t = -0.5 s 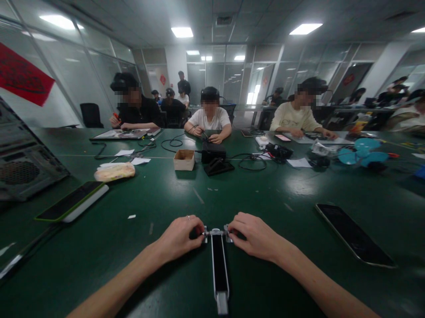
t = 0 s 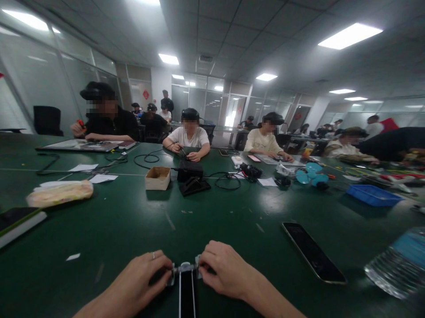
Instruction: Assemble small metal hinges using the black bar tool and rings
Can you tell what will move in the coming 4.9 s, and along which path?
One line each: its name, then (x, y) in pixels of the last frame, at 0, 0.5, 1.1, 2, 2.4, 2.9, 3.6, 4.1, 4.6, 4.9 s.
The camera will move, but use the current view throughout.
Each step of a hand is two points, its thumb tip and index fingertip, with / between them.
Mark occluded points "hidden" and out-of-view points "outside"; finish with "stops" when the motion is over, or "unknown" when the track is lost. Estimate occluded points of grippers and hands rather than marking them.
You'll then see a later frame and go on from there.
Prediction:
left hand: (168, 272)/(174, 276) (169, 272)/(172, 275) (167, 274)/(170, 276) (171, 276)/(170, 275) (170, 281)/(169, 275) stops
right hand: (202, 270)/(201, 271) (202, 270)/(203, 273) (201, 271)/(204, 273) (201, 272)/(200, 273) (202, 273)/(199, 270) (202, 274)/(198, 270) (202, 273)/(196, 268) (202, 271)/(196, 269) (201, 271)/(195, 269) (197, 276)/(191, 272)

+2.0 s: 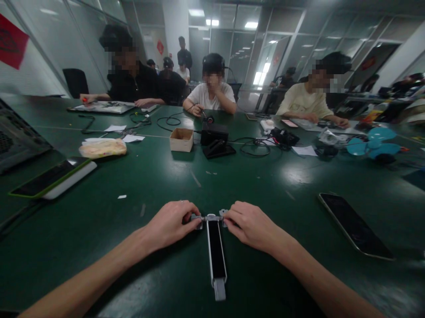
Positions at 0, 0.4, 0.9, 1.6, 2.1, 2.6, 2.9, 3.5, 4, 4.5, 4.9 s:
black and silver hinge bar: (216, 252) (216, 252) (216, 252) (216, 252) (216, 252) (216, 252) (216, 252) (218, 245) (263, 192) (289, 173) (282, 166)
small metal hinge plate: (197, 222) (197, 224) (197, 223) (197, 221) (199, 221) (197, 220) (196, 220) (200, 217) (246, 173) (275, 165) (275, 165)
left hand: (199, 221)/(198, 220) (198, 224)/(197, 220) (199, 225)/(197, 220) (197, 225)/(197, 220) (197, 223)/(197, 221) (196, 225)/(197, 220) (197, 224)/(197, 219) (195, 205)/(193, 209) (195, 208)/(195, 211) (195, 213)/(195, 214) (194, 214)/(194, 215)
right hand: (227, 222)/(224, 222) (228, 223)/(224, 220) (228, 224)/(223, 220) (227, 223)/(222, 218) (227, 222)/(221, 219) (227, 221)/(221, 219) (223, 225)/(217, 220) (208, 244)/(208, 236) (258, 186)/(254, 183) (287, 170)/(284, 167) (283, 167)/(276, 163)

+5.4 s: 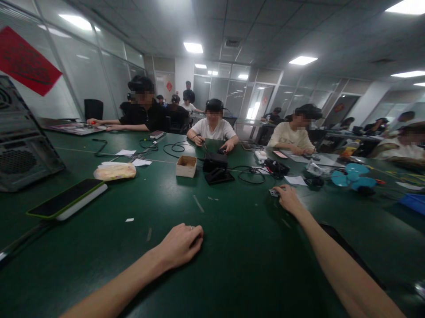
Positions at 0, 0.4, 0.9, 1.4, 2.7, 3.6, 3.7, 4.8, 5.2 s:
black and silver hinge bar: (279, 194) (278, 194) (278, 194) (285, 196) stops
right hand: (283, 196)/(274, 189) (283, 197)/(273, 190) (280, 195)/(275, 187) (280, 194)/(289, 193) stops

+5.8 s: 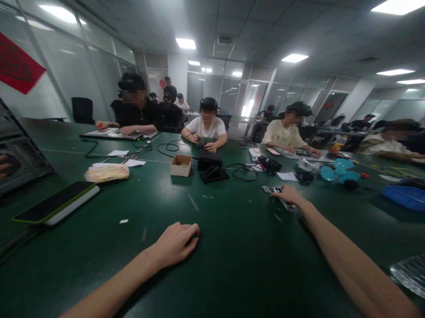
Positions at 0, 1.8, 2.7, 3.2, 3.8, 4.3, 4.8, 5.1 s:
left hand: (196, 239)/(197, 239) (180, 275)/(187, 221) (171, 244)/(172, 226) (154, 144)/(150, 142) (207, 256)/(196, 256) (188, 210)/(179, 219) (191, 212)/(180, 220) (191, 212)/(180, 221)
right hand: (272, 192)/(281, 190) (274, 195)/(277, 191) (275, 196)/(278, 192) (276, 196)/(279, 192) (277, 196)/(283, 190) (274, 196)/(281, 198) (278, 195)/(284, 198) (278, 198)/(283, 201)

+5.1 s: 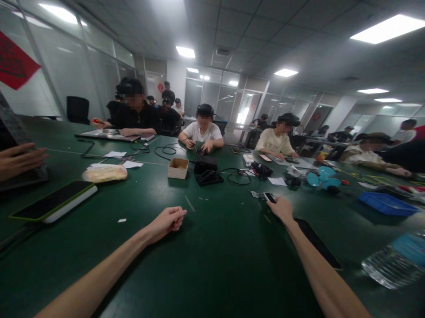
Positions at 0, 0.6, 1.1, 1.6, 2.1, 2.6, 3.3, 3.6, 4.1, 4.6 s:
black and silver hinge bar: (271, 200) (271, 199) (272, 199) (270, 199) (270, 197) (274, 200) (279, 204) (276, 202) (276, 203) (271, 205)

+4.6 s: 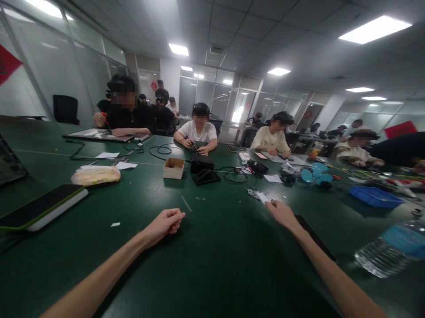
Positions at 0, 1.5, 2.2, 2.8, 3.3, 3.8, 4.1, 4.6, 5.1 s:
black and silver hinge bar: (268, 202) (200, 260) (199, 260) (197, 259) (198, 260) stops
small metal hinge plate: (251, 192) (251, 192) (251, 192) (249, 192) (239, 203) (223, 217) (220, 224) stops
small metal hinge plate: (257, 195) (257, 195) (257, 195) hidden hidden hidden (230, 233) stops
left hand: (187, 215)/(176, 223) (189, 232)/(196, 233) (189, 234)/(196, 235) (190, 233)/(197, 234) (189, 233)/(197, 234) (189, 234)/(196, 235) (189, 235)/(197, 234) (189, 234)/(194, 234) (191, 234)/(191, 237)
right hand: (265, 203)/(267, 210) (208, 236)/(206, 236) (267, 191)/(282, 195) (252, 188)/(257, 186) (239, 192)/(238, 187) (223, 219)/(222, 207) (224, 220)/(223, 206) (238, 219)/(231, 218) (239, 223)/(235, 224)

